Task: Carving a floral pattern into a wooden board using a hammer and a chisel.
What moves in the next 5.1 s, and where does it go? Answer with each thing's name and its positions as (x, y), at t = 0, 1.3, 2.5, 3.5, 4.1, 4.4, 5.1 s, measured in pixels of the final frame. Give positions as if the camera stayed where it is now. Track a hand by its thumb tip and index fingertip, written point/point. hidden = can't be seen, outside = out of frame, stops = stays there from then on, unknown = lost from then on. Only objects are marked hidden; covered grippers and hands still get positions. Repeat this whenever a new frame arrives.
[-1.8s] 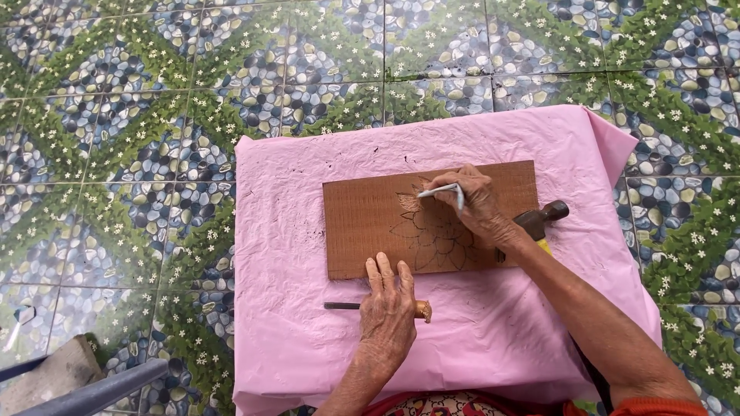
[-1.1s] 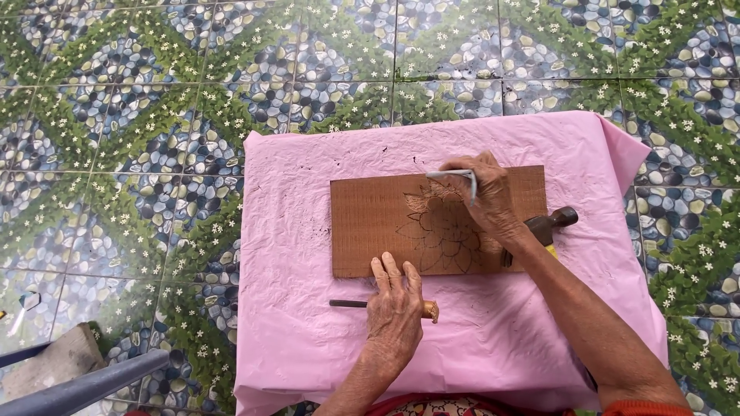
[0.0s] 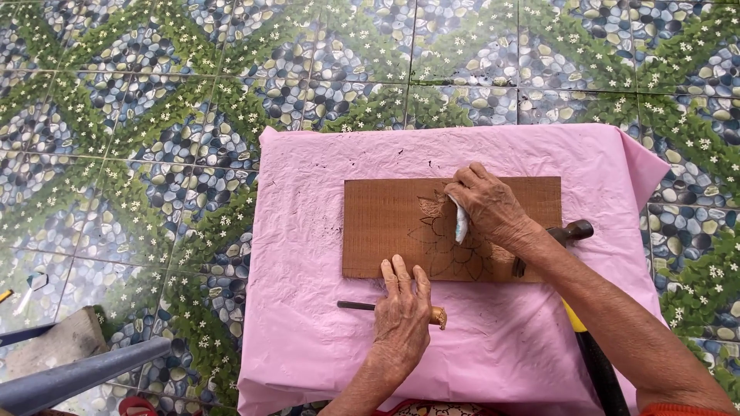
folded white sandpaper strip: (460, 218) (476, 221) (489, 222) (488, 218) (505, 196) (511, 209) (492, 213)
right hand: (458, 193)/(452, 190) (466, 199)/(450, 199) (487, 194)/(472, 193) (485, 199)/(479, 197) (490, 202)/(482, 198) (505, 205)/(491, 197) (483, 205)/(479, 204)

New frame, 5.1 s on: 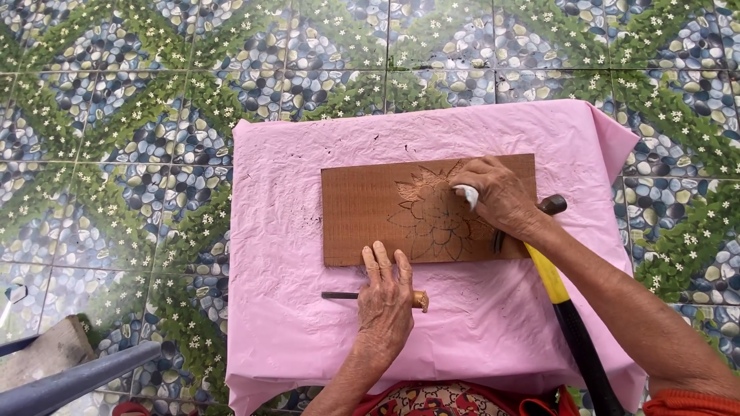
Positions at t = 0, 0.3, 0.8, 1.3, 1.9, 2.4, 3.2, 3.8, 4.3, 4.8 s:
folded white sandpaper strip: (468, 194) (464, 187) (460, 193) (464, 288) (486, 328) (482, 320) stops
wood-handled chisel: (376, 298) (376, 298) (376, 298) (376, 298) (326, 299) (335, 211) (351, 206) (354, 207) (353, 204) (371, 196)
claw hammer with yellow and black handle: (553, 280) (553, 280) (553, 280) (553, 280) (553, 280) (550, 279) (523, 285) (507, 288) stops
left hand: (393, 295)/(398, 252) (394, 294)/(398, 252) (392, 297)/(397, 252) (394, 305)/(397, 258) (358, 284)/(354, 263) (313, 225)/(326, 198) (332, 195)/(333, 190) (336, 193)/(335, 191) (317, 193)/(327, 190) (361, 190)/(366, 180)
right hand: (460, 187)/(456, 186) (457, 186)/(451, 186) (455, 184)/(454, 182) (468, 260)/(450, 251) (491, 312)/(470, 292) (538, 288)/(561, 274) (526, 298)/(501, 283) (506, 294)/(482, 280) stops

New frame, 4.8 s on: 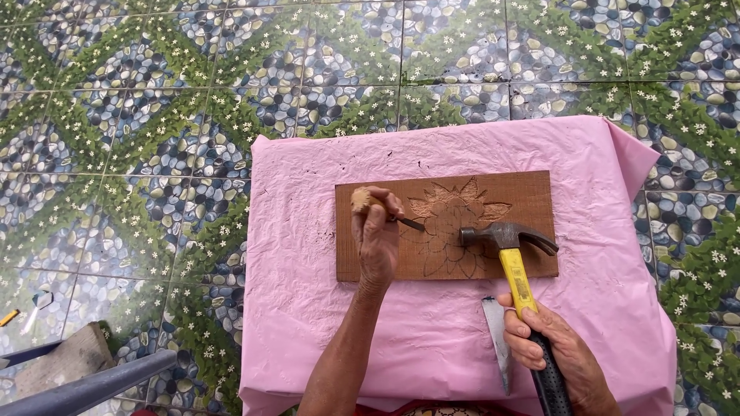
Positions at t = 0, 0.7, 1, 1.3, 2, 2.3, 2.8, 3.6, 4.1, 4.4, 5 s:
wood-handled chisel: (386, 211) (413, 198) (441, 194) (459, 195) (459, 201) (462, 200) (455, 199) (440, 208) (442, 203) (444, 204) (436, 213)
claw hammer with yellow and black handle: (526, 307) (525, 305) (550, 292) (575, 296) (598, 293) (563, 291) (572, 300) (563, 299) (588, 299) (583, 294) (565, 297)
left hand: (376, 205)/(381, 196) (425, 201)/(422, 184) (461, 206)/(450, 172) (484, 206)/(471, 193) (484, 210)/(479, 195) (487, 211)/(484, 191) (455, 197)/(469, 198) (435, 199)/(446, 214) (439, 213)/(450, 202) (440, 210)/(452, 204) (430, 211)/(444, 215)
right hand: (523, 312)/(498, 299) (518, 312)/(499, 300) (532, 304)/(521, 278) (548, 301)/(545, 290) (573, 301)/(558, 282) (548, 303)/(534, 294) (555, 308)/(537, 294) (545, 311)/(528, 299) (568, 312)/(546, 286) (584, 284)/(547, 280) (550, 312)/(528, 296)

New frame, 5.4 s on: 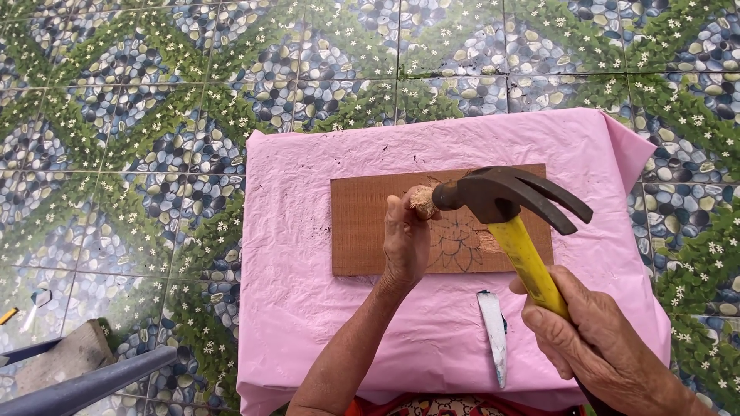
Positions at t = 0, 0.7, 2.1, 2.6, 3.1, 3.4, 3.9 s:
wood-handled chisel: (424, 206) (427, 208) (422, 217) (415, 213) (419, 219) (432, 224) (442, 240)
claw hammer with yellow and black handle: (543, 291) (544, 295) (555, 300) (566, 303) (549, 282) (552, 278) (545, 276)
left hand: (396, 201)/(425, 194) (409, 200)/(430, 197) (412, 209)/(432, 226) (399, 204)/(427, 218) (401, 221)/(436, 222) (415, 231)/(448, 227) (433, 246)/(453, 232)
right hand: (532, 311)/(510, 294) (532, 314)/(511, 297) (543, 316)/(525, 301) (556, 309)/(535, 303) (543, 288)/(529, 288) (544, 289)/(560, 293) (540, 288)/(562, 258)

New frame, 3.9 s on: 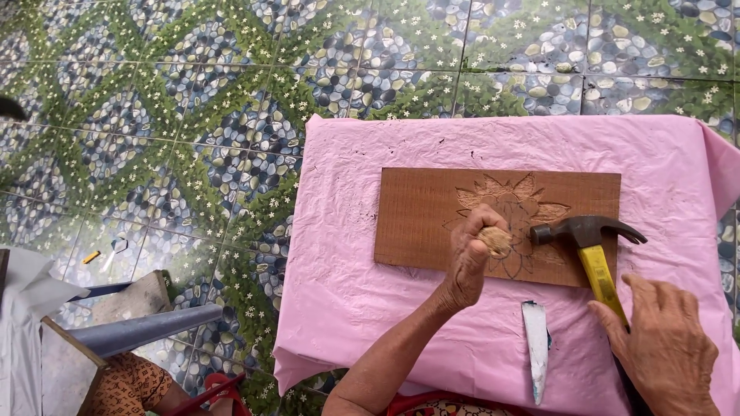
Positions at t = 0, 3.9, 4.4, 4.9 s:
wood-handled chisel: (491, 239) (526, 258) (532, 248) (526, 240)
right hand: (593, 307)/(624, 279) (548, 289)/(564, 273) (550, 278)/(571, 262) (546, 268)/(570, 252)

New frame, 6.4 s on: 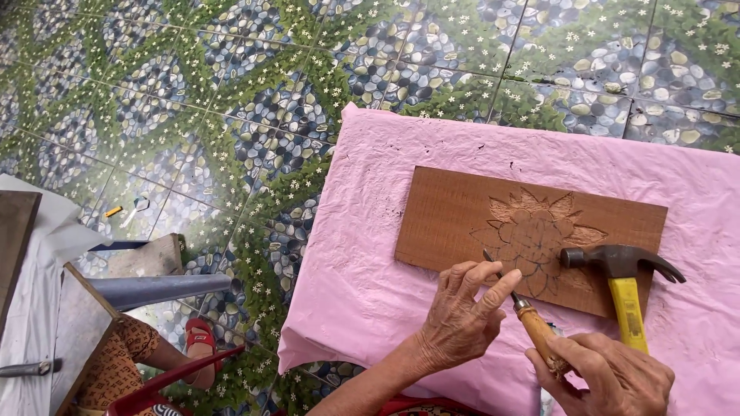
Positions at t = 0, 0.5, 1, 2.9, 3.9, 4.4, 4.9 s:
wood-handled chisel: (523, 306) (589, 305) (568, 298) hidden (575, 283) (569, 286) (571, 289)
left hand: (497, 304)/(509, 272) outside outside unknown
right hand: (535, 336)/(549, 332) (609, 337)/(640, 321) (587, 333)/(619, 317) unknown

